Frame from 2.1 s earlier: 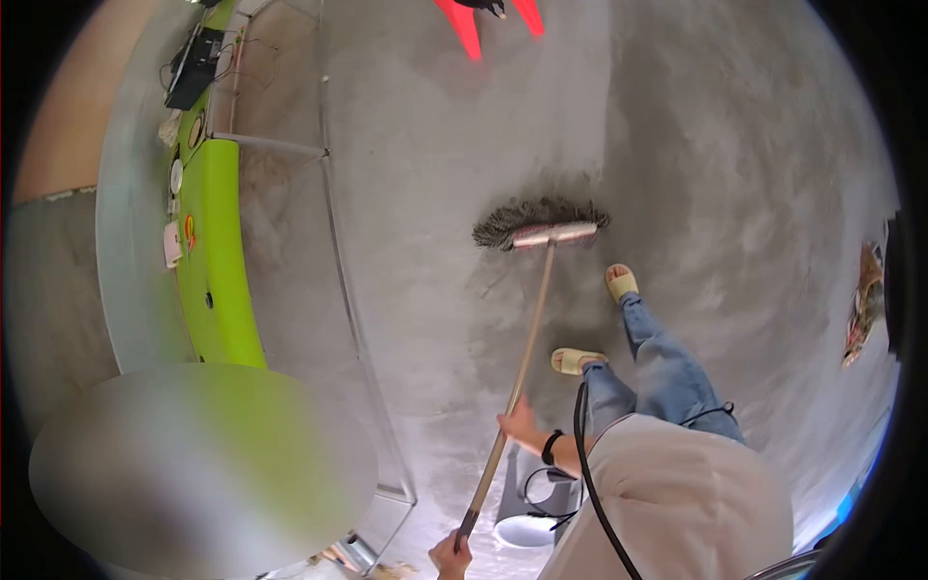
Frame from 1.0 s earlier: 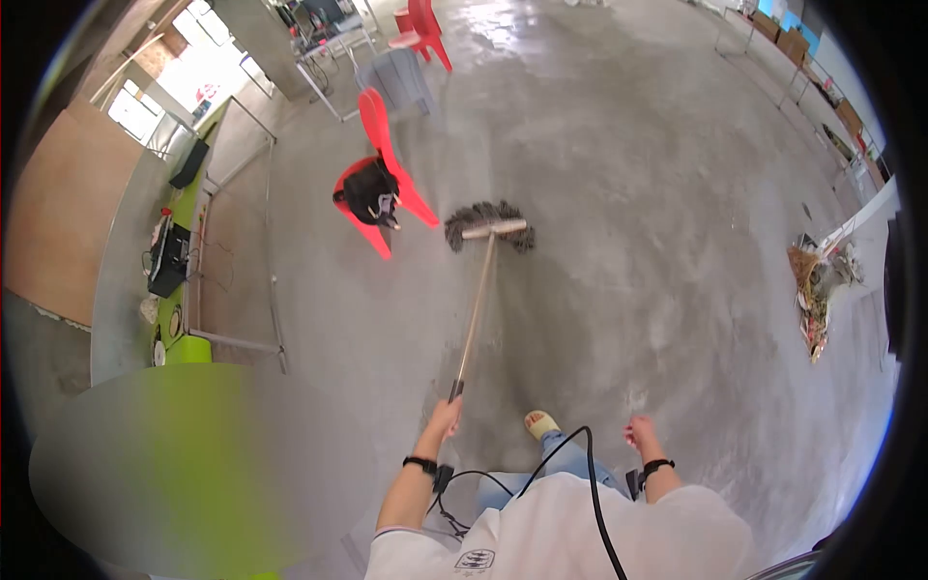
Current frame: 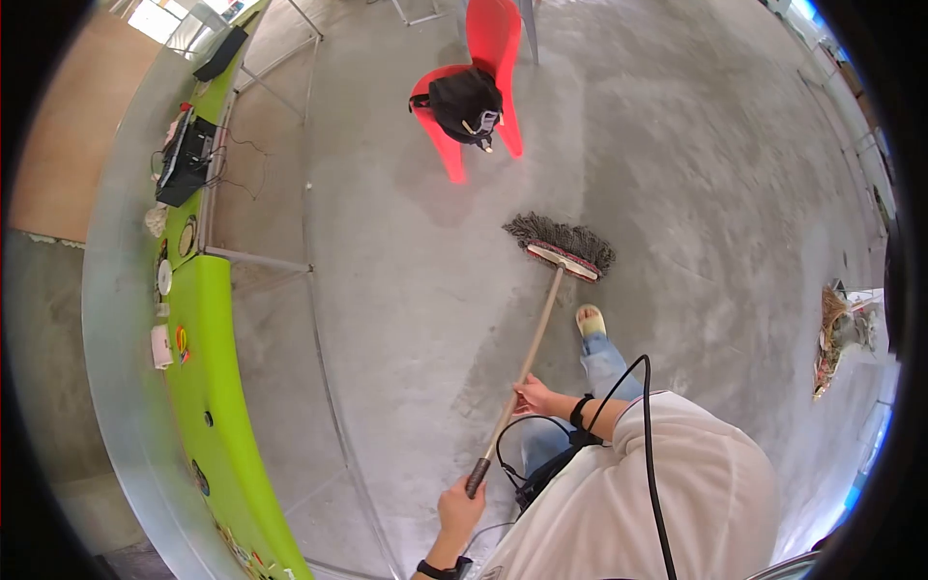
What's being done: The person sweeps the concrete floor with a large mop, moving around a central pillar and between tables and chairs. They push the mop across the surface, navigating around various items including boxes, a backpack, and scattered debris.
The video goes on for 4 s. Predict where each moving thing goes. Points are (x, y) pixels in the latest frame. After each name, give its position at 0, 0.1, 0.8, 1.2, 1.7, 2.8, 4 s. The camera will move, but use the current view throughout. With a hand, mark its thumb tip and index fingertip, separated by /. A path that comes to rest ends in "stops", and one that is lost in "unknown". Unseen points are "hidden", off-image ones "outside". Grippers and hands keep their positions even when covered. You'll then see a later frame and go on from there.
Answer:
string mop with wooden handle: (542, 322) (542, 314) (595, 138) (602, 67) (581, 110) (593, 29) (589, 278)
left hand: (486, 486)/(475, 484) (479, 482)/(469, 480) (598, 240)/(587, 243) (582, 120)/(573, 128) (552, 215)/(539, 211) (591, 75)/(580, 80) (607, 405)/(594, 407)
right hand: (514, 386)/(515, 384) (510, 387)/(513, 380) (593, 188)/(591, 186) (689, 154)/(687, 151) (569, 188)/(572, 199) (679, 68)/(677, 69) (578, 288)/(581, 291)

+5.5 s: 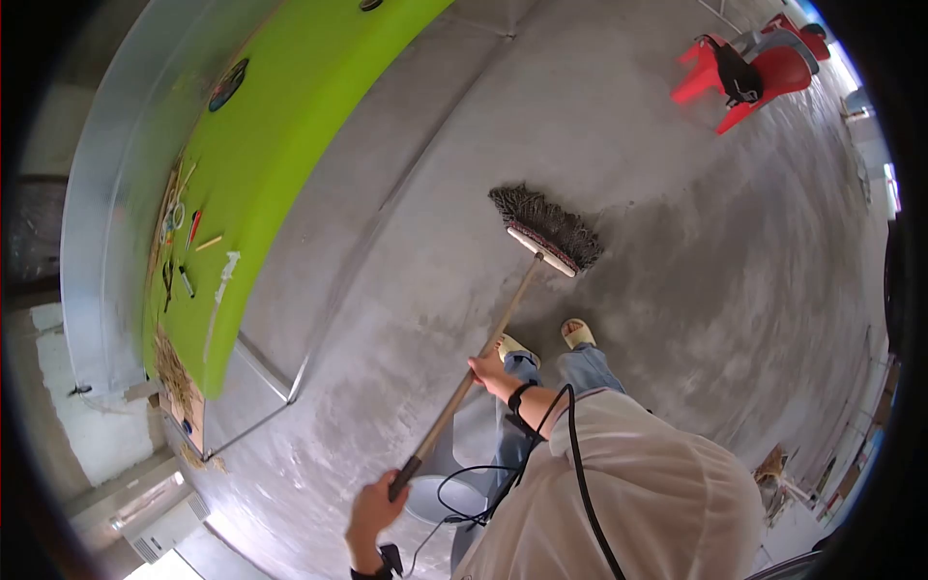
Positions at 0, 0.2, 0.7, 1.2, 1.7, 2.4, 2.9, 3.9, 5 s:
string mop with wooden handle: (509, 313) (522, 299) (577, 202) (662, 120) (683, 192) (605, 319) (655, 219) (635, 290) (647, 225)
left hand: (409, 489)/(399, 478) (434, 500)/(424, 490) (521, 351)/(512, 347) (638, 195)/(627, 199) (631, 286)/(613, 285) (519, 489)/(511, 481) (618, 332)/(605, 330) (556, 433)/(540, 423) (568, 330)/(561, 310)
right hand: (471, 359)/(475, 359) (481, 371)/(497, 359) (558, 247)/(560, 243) (726, 295)/(724, 292) (657, 301)/(651, 300) (550, 372)/(550, 369) (619, 249)/(619, 250) (577, 312)/(578, 322) (605, 263)/(605, 261)

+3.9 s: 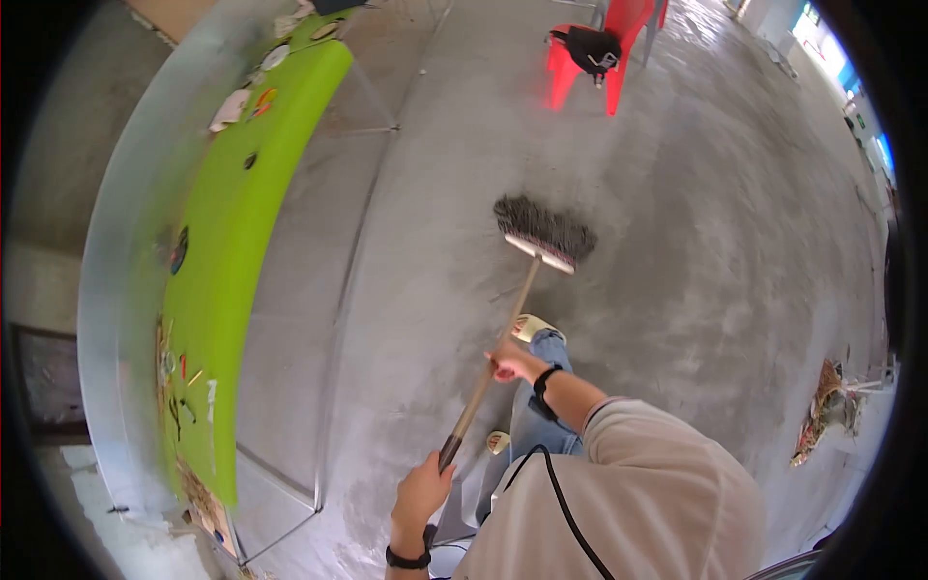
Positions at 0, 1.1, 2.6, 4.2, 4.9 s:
string mop with wooden handle: (516, 310) (535, 241) (362, 525) (269, 569) outside
left hand: (451, 467)/(439, 461) (463, 372)/(453, 357) outside outside outside
right hand: (486, 352)/(491, 361) (509, 296)/(514, 293) (412, 507)/(416, 508) (313, 545)/(312, 543) outside

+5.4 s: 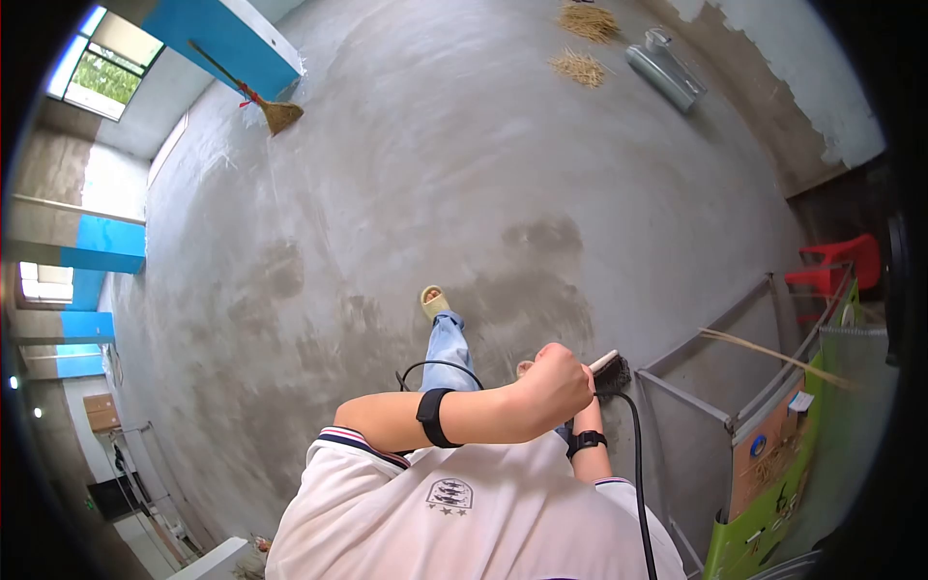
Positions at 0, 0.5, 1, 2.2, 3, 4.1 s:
string mop with wooden handle: (597, 371) (415, 210) (366, 203) (409, 395) (416, 271) (415, 378)
left hand: (545, 395)/(546, 393) (310, 277)/(310, 268) (357, 326)/(348, 317) (384, 544)/(372, 527) (445, 411)/(430, 401) (401, 506)/(392, 501)
right hand: (572, 368)/(571, 377) (440, 238)/(444, 247) (389, 251)/(401, 234) (401, 444)/(404, 435) (461, 304)/(457, 295) (494, 361)/(491, 356)

